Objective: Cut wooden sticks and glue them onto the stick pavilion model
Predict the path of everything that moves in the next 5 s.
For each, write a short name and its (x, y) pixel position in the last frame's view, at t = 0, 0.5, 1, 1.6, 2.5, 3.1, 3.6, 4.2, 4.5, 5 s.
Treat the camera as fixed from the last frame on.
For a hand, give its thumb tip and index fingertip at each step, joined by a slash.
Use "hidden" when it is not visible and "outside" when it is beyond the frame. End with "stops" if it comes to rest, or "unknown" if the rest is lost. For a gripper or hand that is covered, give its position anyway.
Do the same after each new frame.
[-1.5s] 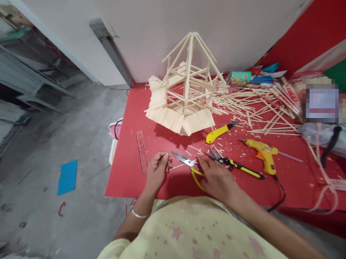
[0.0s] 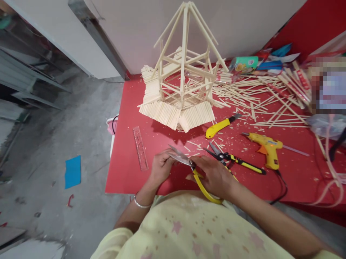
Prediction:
left hand: (177, 156)/(180, 161) (179, 154)/(179, 156) (177, 155)/(178, 156) (177, 155)/(178, 157) (177, 154)/(178, 161) (177, 155)/(179, 160) (178, 154)/(178, 156) (178, 153)/(177, 154) (177, 153)/(177, 154) (177, 154)/(178, 158)

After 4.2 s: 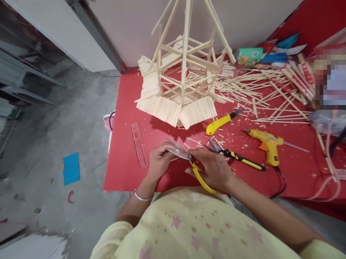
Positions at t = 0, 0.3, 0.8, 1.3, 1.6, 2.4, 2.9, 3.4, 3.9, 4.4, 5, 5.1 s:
scissors with red and yellow handles: (193, 163) (193, 163) (194, 164) (195, 163) (196, 165) (194, 164) (196, 165) (191, 161) (201, 168) stops
short wooden stick: hidden hidden hidden hidden hidden hidden (176, 151) (179, 150) (192, 157) (197, 154) (178, 143) (175, 143)
left hand: (178, 150)/(177, 151) (177, 150)/(177, 152) (176, 151)/(178, 156) (177, 151)/(177, 158) (177, 153)/(178, 159) (177, 152)/(177, 151) (177, 150)/(177, 152) (179, 150)/(182, 149) (190, 156)/(190, 154) (196, 148)/(191, 151) (182, 142)/(179, 143) (182, 140)/(177, 145)
right hand: (187, 169)/(189, 158) (187, 169)/(189, 156) (189, 168)/(191, 158) (190, 170)/(191, 157) (192, 167)/(193, 160) (190, 169)/(191, 155) (192, 165)/(194, 159) (195, 163)/(191, 160) (204, 158)/(195, 157) (205, 162)/(200, 157) (200, 162)/(193, 158) (197, 163)/(190, 159)

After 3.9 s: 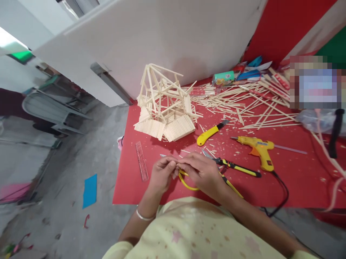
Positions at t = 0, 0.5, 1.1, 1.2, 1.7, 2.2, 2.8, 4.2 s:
scissors with red and yellow handles: (184, 176) (184, 176) (184, 176) (184, 176) (180, 169) (194, 176) (206, 174) (210, 115)
short wooden stick: (176, 164) (180, 161) (166, 153) (163, 153) (157, 149) hidden hidden (142, 130)
left hand: (175, 163)/(178, 163) (177, 156)/(176, 159) (168, 152)/(167, 154) (167, 151)/(165, 155) (158, 146)/(157, 150) (169, 156)/(170, 152) (172, 141)/(171, 134) (153, 133)/(152, 144)
right hand: (184, 164)/(177, 163) (188, 168)/(182, 164) (188, 170)/(183, 167) (188, 172)/(182, 168) (190, 176)/(183, 165) (200, 182)/(198, 166) (208, 176)/(206, 161) (216, 120)/(197, 99)

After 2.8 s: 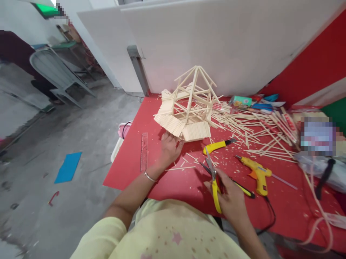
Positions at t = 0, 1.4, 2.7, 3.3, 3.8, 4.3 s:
scissors with red and yellow handles: (214, 180) (246, 127) (214, 111) (240, 152) (232, 141) (225, 131)
short wooden stick: hidden (165, 121) (158, 124) hidden hidden hidden
left hand: (183, 141)/(183, 134) (175, 127)/(168, 137) (168, 129)/(161, 140) unknown
right hand: (211, 183)/(212, 168) (251, 133)/(242, 109) (212, 111)/(198, 92) (233, 146)/(238, 143) unknown

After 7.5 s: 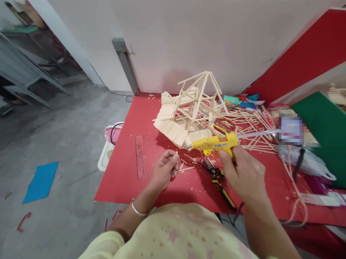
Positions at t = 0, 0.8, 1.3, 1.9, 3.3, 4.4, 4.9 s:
yellow hot glue gun: (219, 144) (221, 148) (222, 149) (234, 154) (221, 135) (214, 134) (213, 133)
short wooden stick: (177, 154) (177, 155) (179, 153) (183, 154) (183, 156) (183, 155) (185, 148)
left hand: (178, 155)/(175, 158) (178, 156)/(176, 158) (181, 155)/(178, 157) (185, 156)/(183, 158) (181, 155)/(180, 161) (185, 157)/(182, 160) (188, 150)/(184, 154)
right hand: (221, 153)/(229, 160) (224, 159)/(232, 162) (224, 160)/(231, 162) (238, 164)/(253, 177) (213, 146)/(230, 137) (212, 144)/(224, 138) (214, 144)/(222, 137)

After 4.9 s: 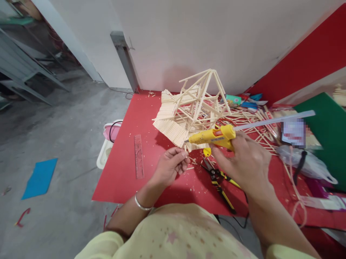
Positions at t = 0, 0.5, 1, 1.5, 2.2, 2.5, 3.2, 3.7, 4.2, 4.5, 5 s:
yellow hot glue gun: (215, 135) (216, 134) (218, 135) (218, 136) (215, 134) (215, 135) (219, 136) (219, 141) (221, 139) (219, 136) (218, 136)
right hand: (215, 146)/(224, 139) (215, 145)/(225, 136) (217, 145)/(227, 138) (218, 145)/(228, 139) (217, 144)/(225, 137) (217, 144)/(225, 138) (222, 146)/(229, 144) (221, 150)/(229, 143) (224, 148)/(232, 143) (222, 146)/(228, 139) (223, 146)/(228, 139)

